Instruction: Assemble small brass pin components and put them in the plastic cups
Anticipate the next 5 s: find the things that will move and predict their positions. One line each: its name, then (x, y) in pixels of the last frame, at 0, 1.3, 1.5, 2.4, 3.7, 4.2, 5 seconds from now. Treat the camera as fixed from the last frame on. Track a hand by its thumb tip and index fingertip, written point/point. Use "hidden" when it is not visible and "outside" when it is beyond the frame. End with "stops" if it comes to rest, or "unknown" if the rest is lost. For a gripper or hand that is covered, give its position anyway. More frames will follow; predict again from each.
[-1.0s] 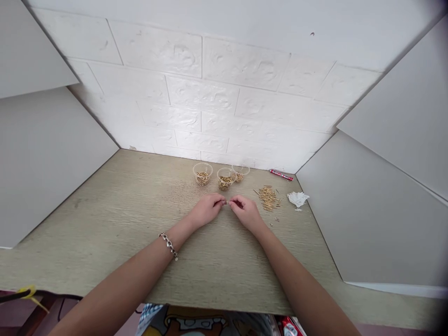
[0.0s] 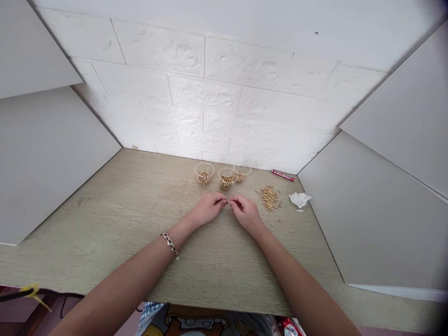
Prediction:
right hand: (232, 203)/(229, 204) (232, 203)/(229, 203) (232, 203)/(229, 204) (232, 204)/(228, 206) (232, 204)/(227, 203) (231, 202)/(227, 199) (233, 201)/(232, 191)

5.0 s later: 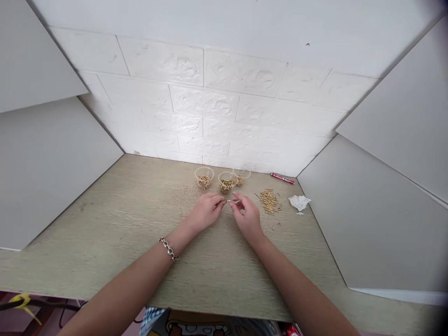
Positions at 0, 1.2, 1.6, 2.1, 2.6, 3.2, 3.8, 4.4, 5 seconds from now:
left hand: (225, 202)/(226, 207) (234, 218)/(237, 226) (233, 216)/(234, 223) (233, 213)/(235, 217) (232, 204)/(230, 212) (232, 207)/(231, 214) (227, 203)/(221, 189) (230, 206)/(232, 209) (229, 204)/(231, 209)
right hand: (233, 204)/(232, 195) (238, 201)/(234, 202) (236, 203)/(233, 205) (239, 200)/(237, 202) (235, 203)/(233, 203) (233, 202)/(236, 213) (236, 201)/(238, 208) (237, 198)/(237, 210) (233, 203)/(233, 211)

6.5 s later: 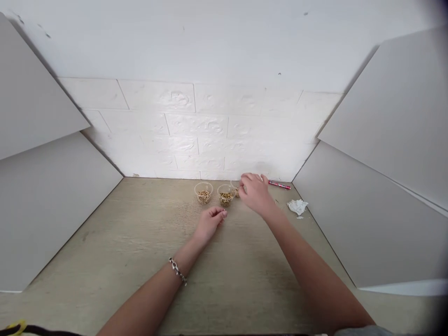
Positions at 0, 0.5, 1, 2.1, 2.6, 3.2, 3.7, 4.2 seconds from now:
left hand: (227, 213)/(226, 215) (229, 215)/(230, 218) (230, 216)/(231, 220) (231, 217)/(231, 219) (229, 219)/(231, 220) (225, 220)/(231, 223) (225, 223)/(230, 226) (223, 222)/(226, 226)
right hand: (242, 188)/(239, 188) (233, 216)/(231, 215) (232, 217)/(228, 217) (235, 214)/(231, 215) (236, 214)/(232, 215) (234, 217)/(232, 219) stops

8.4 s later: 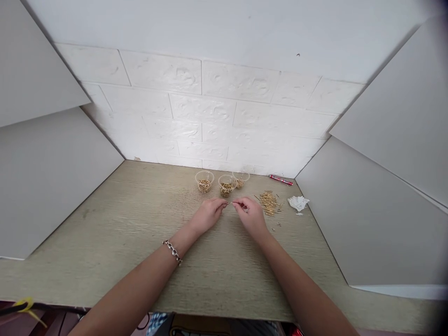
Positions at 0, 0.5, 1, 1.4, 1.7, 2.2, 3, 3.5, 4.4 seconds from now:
left hand: (224, 206)/(229, 205) (225, 206)/(230, 206) (225, 207)/(229, 207) (224, 211)/(228, 214) (224, 212)/(228, 214) (225, 211)/(228, 214) stops
right hand: (235, 204)/(233, 205) (235, 206)/(231, 206) (234, 206)/(230, 206) (234, 209)/(231, 211) (234, 209)/(230, 212) stops

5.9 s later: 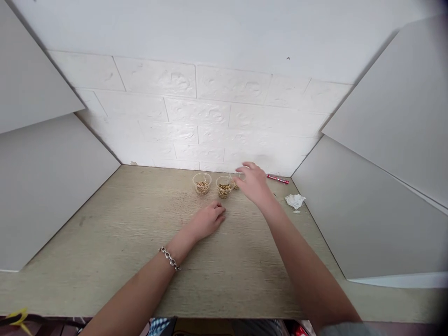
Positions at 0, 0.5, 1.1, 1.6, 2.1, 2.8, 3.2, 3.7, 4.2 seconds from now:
small brass sleeve component: hidden hidden hidden (209, 181) (216, 191) (220, 194) (215, 195) (213, 200) (214, 200)
left hand: (225, 217)/(227, 214) (224, 218)/(225, 217) (224, 219)/(226, 216) (213, 194)/(218, 192) (212, 192)/(217, 195) (219, 198)/(222, 196) (217, 196)/(218, 199) (213, 200)/(212, 206) (214, 199)/(213, 209)
right hand: (234, 177)/(235, 172) (201, 187)/(202, 185) (202, 185)/(200, 185) (211, 179)/(209, 179) (223, 192)/(219, 190) (225, 197)/(222, 195) (219, 201)/(216, 197) (217, 204)/(211, 202) (218, 204)/(213, 202)

